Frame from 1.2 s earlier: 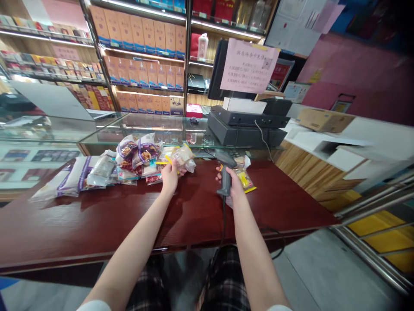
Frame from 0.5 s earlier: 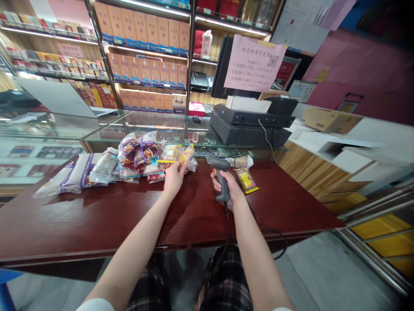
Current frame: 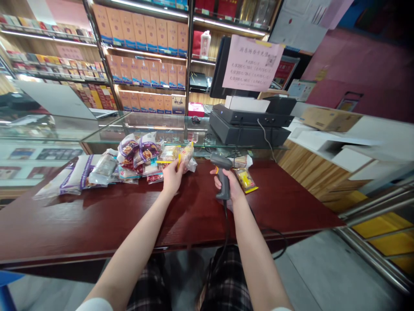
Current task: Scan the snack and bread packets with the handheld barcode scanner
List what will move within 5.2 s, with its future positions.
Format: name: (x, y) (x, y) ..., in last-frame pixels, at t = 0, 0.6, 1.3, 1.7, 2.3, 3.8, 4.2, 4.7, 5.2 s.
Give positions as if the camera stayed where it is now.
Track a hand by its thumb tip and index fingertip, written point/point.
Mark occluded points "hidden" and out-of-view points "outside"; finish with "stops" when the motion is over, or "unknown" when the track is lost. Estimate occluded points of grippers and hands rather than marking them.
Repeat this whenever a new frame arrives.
gray handheld barcode scanner: (223, 174) (245, 169) (241, 173) (248, 170) (242, 171) (235, 170) (228, 173) stops
clear snack packet with yellow ends: (186, 155) (165, 152) stops
yellow bread packet: (246, 180) (246, 180) (228, 174) (228, 171) (224, 183) (187, 162) (187, 161) (189, 162) (179, 149)
left hand: (183, 163)/(184, 165) (173, 161)/(166, 149) (194, 177)/(199, 173) (204, 185)/(208, 176) (211, 198)/(217, 184) (186, 162)/(193, 161) (187, 164)/(190, 159) (190, 165)/(192, 160) (179, 160)/(175, 152)
right hand: (223, 170)/(217, 171) (243, 166)/(246, 166) (241, 168)/(238, 169) (249, 166)/(240, 164) (242, 166)/(239, 167) (238, 164)/(230, 166) (230, 166)/(222, 171) (227, 166)/(220, 173) (226, 168)/(221, 169)

